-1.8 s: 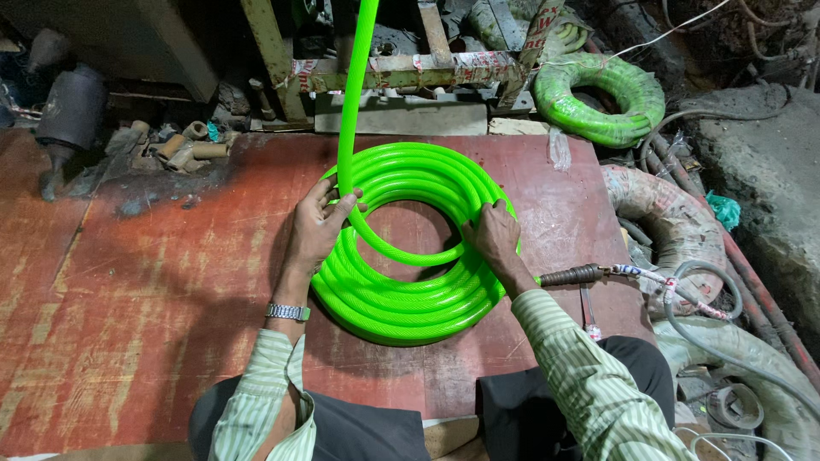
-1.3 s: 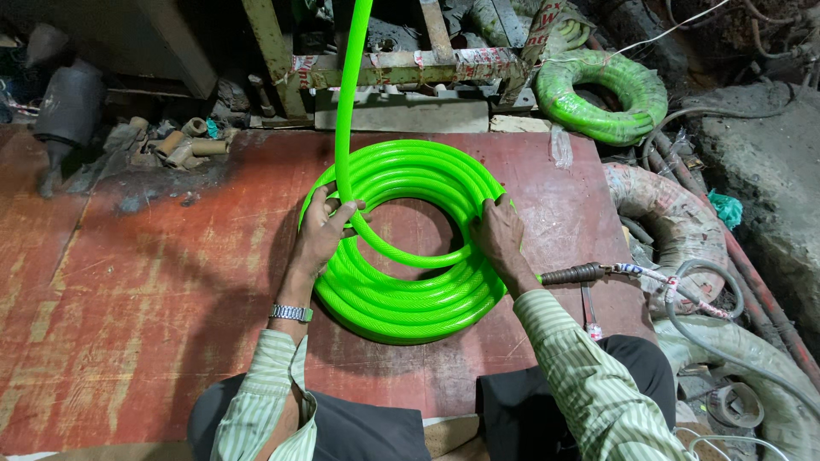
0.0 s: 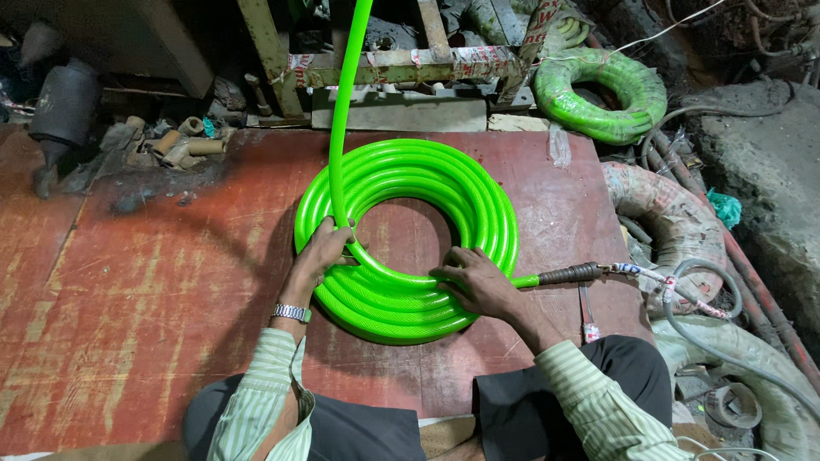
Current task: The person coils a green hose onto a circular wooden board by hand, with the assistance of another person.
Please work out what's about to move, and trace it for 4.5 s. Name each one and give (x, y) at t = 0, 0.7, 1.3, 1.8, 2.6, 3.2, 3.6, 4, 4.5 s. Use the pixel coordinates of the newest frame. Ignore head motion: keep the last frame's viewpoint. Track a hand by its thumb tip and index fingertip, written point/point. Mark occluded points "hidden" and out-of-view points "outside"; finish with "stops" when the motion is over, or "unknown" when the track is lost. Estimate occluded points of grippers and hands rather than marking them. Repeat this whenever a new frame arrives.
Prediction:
left hand: (357, 235)/(354, 223) (329, 210)/(313, 185) (335, 213)/(323, 194) (335, 219)/(327, 189) (339, 223)/(348, 193) (343, 223)/(350, 205) (340, 228)/(343, 209) stops
right hand: (436, 287)/(434, 276) (423, 296)/(416, 285) (411, 299)/(410, 292) (392, 298)/(385, 288) (536, 29)/(539, 26) (512, 84)/(516, 76) (489, 115)/(497, 99) (485, 136)/(493, 123) (481, 161)/(490, 151)

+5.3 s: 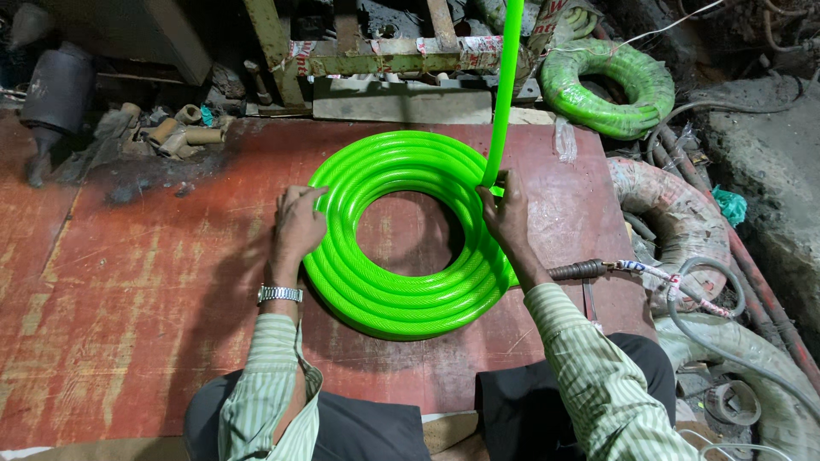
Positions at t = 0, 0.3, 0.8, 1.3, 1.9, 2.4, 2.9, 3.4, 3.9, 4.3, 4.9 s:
left hand: (315, 215)/(327, 190) (354, 238)/(348, 209) (356, 248)/(342, 210) (369, 227)/(357, 206) (470, 29)/outside (433, 80)/(425, 66) (367, 125)/(356, 103) (361, 161)/(356, 144) (345, 173)/(342, 159) (340, 184)/(339, 172) (348, 200)/(342, 189)
right hand: (481, 186)/(494, 178) (476, 197)/(493, 189) (475, 208)/(490, 198) (478, 217)/(479, 202) (483, 228)/(476, 213) (482, 227)/(469, 212) (479, 214)/(486, 184) (467, 198)/(481, 187) (468, 209)/(480, 198) (467, 212)/(477, 199) (418, 268)/(421, 261)

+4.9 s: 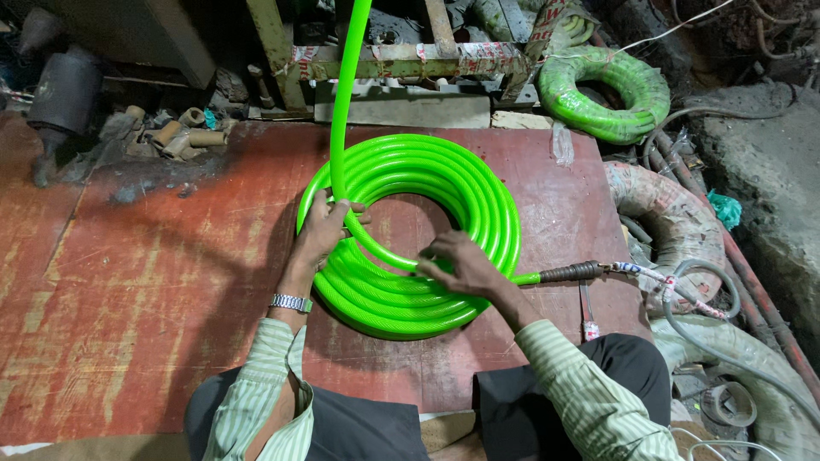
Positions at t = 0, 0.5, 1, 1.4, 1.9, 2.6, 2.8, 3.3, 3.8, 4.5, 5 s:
left hand: (350, 201)/(344, 191) (349, 215)/(324, 174) (344, 208)/(333, 179) (352, 215)/(343, 180) (367, 221)/(381, 184) (354, 224)/(365, 188) (349, 225)/(359, 192) (356, 226)/(360, 206) (356, 225)/(358, 205) (362, 210)/(373, 192) (355, 209)/(374, 191)
right hand: (419, 268)/(421, 261) (424, 280)/(423, 269) (425, 279)/(423, 272) (419, 283)/(418, 275) (394, 199)/(399, 190) (550, 40)/(559, 19) (514, 72)/(509, 71) (506, 114)/(514, 98) (497, 147)/(505, 133) (483, 175)/(493, 168) (478, 199)/(485, 187)

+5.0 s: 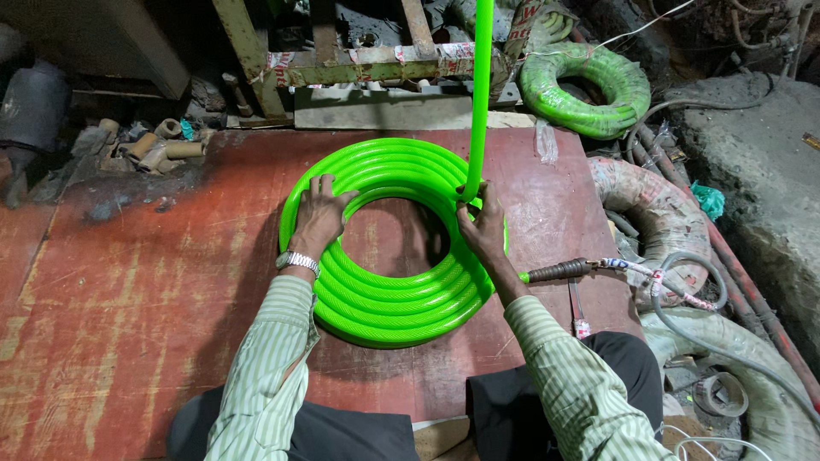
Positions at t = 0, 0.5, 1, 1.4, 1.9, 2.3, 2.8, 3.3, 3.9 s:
left hand: (338, 216)/(355, 197) (315, 197)/(332, 177) (337, 218)/(353, 197) (341, 220)/(352, 202) (320, 220)/(326, 195) (395, 115)/(384, 100) (349, 139)/(343, 130) (353, 187)/(342, 165) (336, 205)/(319, 178)
right hand: (459, 202)/(466, 190) (460, 213)/(470, 199) (460, 222)/(465, 205) (457, 228)/(461, 208) (455, 230)/(469, 200) (466, 240)/(457, 214) (460, 233)/(462, 204) (470, 212)/(466, 206) (456, 220)/(464, 209)

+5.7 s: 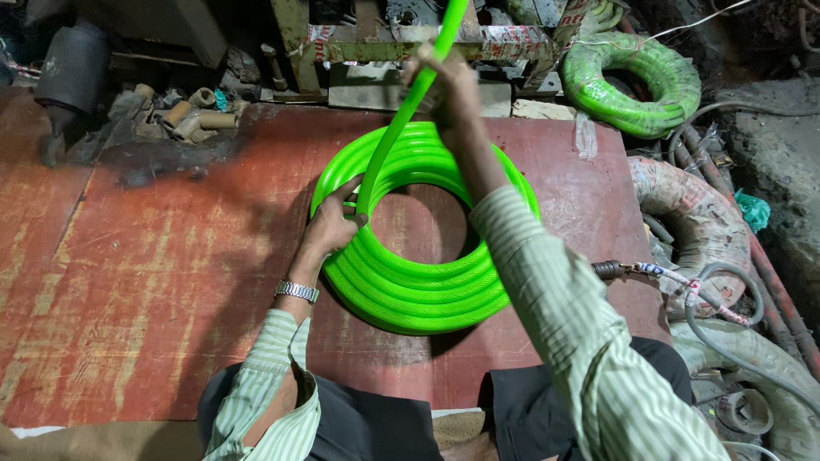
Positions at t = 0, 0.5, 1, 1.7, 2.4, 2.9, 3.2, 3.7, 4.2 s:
bright green hose: (422, 169) (426, 166) (430, 167) (433, 167) (434, 168) stops
left hand: (367, 218)/(365, 174) (365, 217)/(359, 176) (367, 218)/(350, 176) (363, 214)/(365, 189) stops

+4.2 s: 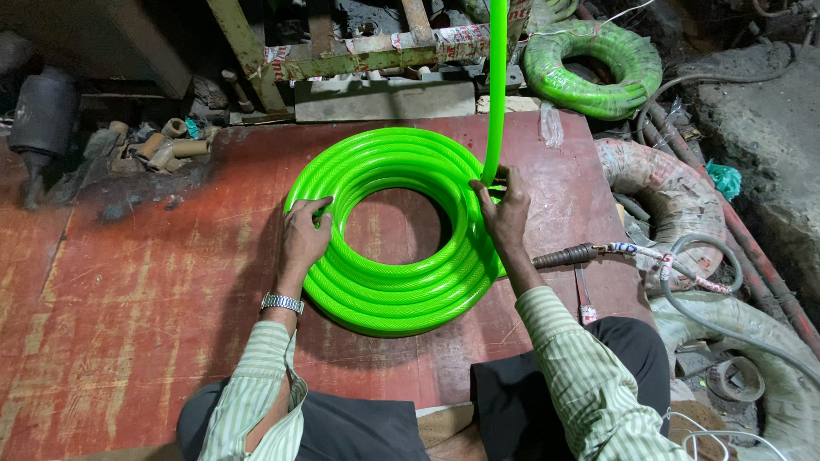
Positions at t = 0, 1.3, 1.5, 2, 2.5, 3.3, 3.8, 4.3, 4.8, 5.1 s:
bright green hose: (397, 172) (417, 172) (412, 174) (403, 172) (398, 172) stops
left hand: (327, 215)/(330, 198) (493, 22)/(464, 6) (449, 56)/(430, 37) (385, 104)/(377, 82) (351, 142)/(345, 117) (342, 187)/(339, 163) (357, 211)/(355, 191) (362, 230)/(362, 207) (360, 251)/(364, 241) (355, 238)/(350, 251)
right hand: (470, 180)/(492, 169) (469, 218)/(480, 202) (472, 218)/(479, 201) (464, 187)/(473, 180) (463, 188)/(469, 173) (464, 190)/(467, 173) (465, 194)/(467, 179) (468, 213)/(473, 193) (466, 220)/(475, 201) (467, 226)/(474, 208)

